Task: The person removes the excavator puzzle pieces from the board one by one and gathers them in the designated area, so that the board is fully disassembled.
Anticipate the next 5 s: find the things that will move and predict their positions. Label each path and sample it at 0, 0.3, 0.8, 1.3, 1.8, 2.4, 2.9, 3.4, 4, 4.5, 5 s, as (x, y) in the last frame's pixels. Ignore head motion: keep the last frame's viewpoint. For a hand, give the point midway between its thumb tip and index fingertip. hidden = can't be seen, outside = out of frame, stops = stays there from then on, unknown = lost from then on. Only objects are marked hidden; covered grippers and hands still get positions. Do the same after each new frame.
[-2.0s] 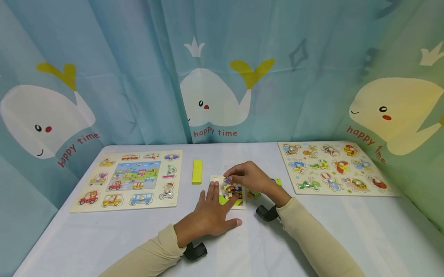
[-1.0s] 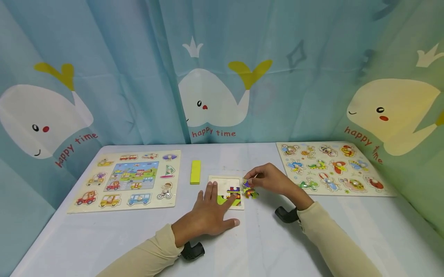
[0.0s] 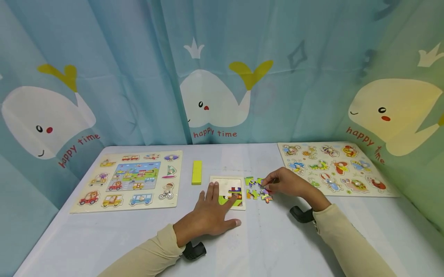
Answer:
purple and red striped puzzle piece: (236, 190) (236, 190) (236, 190) (236, 190) (234, 190) (246, 189) (268, 191) (275, 193) (277, 194) stops
right hand: (274, 187) (274, 184) (254, 185) (244, 186) (242, 189) (253, 185) (274, 187) (283, 189) (284, 190) (286, 187) (275, 183)

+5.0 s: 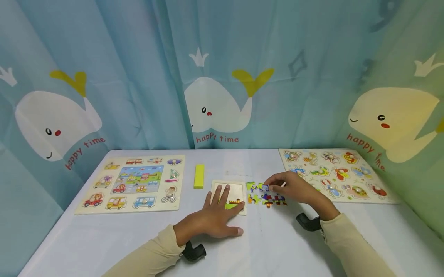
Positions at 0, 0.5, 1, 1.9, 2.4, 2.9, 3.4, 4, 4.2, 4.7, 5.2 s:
green and blue corner puzzle piece: hidden (218, 205) (218, 205) (216, 204) (216, 203) (233, 198) (246, 201) (254, 208) stops
left hand: (252, 217) (241, 222) stops
right hand: (276, 187) (247, 188) (228, 193) (224, 196) (224, 197) (241, 191) (255, 194) (262, 202) (261, 204) (261, 204) (266, 202)

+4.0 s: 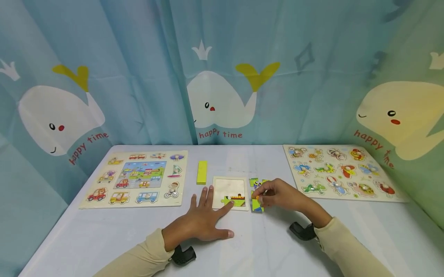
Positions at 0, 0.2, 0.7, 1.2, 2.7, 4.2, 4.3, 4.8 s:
right hand: (265, 200) (264, 201) (265, 201) (269, 199) (242, 194) (238, 198) (238, 197) (243, 190)

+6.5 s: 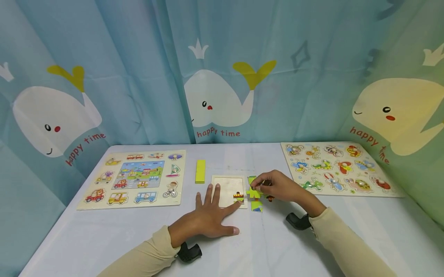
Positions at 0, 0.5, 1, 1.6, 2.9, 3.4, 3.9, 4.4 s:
green edge puzzle piece: (254, 194) (265, 201) (270, 207) stops
green corner puzzle piece with orange track: (239, 198) (239, 198) (239, 198) (239, 198) (238, 199) (239, 199) (241, 195) (261, 195)
right hand: (263, 188) (274, 197) (278, 201) (281, 198) (245, 191) (246, 193) (250, 188) (269, 188)

